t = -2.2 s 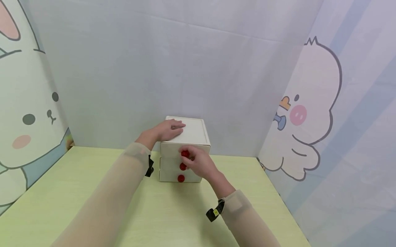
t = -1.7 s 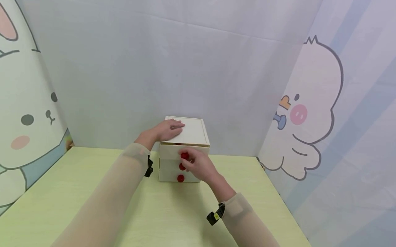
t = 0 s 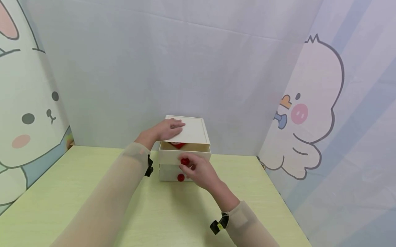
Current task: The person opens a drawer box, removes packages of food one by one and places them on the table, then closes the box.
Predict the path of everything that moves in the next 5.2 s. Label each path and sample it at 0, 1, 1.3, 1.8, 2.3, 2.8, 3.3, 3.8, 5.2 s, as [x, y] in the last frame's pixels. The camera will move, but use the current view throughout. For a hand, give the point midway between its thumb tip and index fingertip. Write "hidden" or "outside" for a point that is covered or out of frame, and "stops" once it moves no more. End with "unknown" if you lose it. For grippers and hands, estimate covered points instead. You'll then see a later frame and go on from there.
white top drawer with red knob: [184, 154] [184, 155] [184, 156] [184, 157] [184, 158] [184, 160] [185, 161] [184, 162] [185, 166]
right hand: [178, 165] [179, 169] [179, 170] [179, 173] [179, 175] [179, 178] [179, 181] [179, 184] [179, 195]

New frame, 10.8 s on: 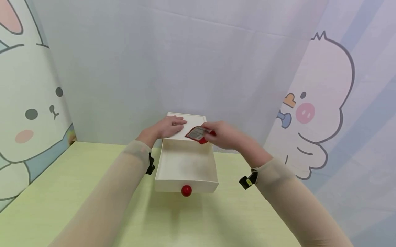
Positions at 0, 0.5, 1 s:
red food packet: [199, 134] [229, 126] [231, 138]
right hand: [202, 135] [234, 126] [237, 140]

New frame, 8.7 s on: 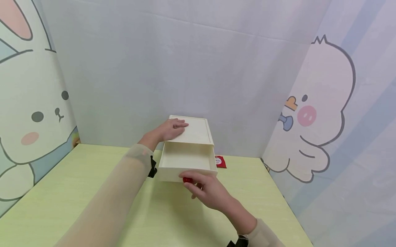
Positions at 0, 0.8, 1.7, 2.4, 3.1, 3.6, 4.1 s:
white top drawer with red knob: [187, 163] [187, 161] [187, 158] [187, 155] [188, 154] stops
right hand: [181, 185] [179, 181] [180, 175] [181, 170] [182, 165] [182, 161] [182, 159]

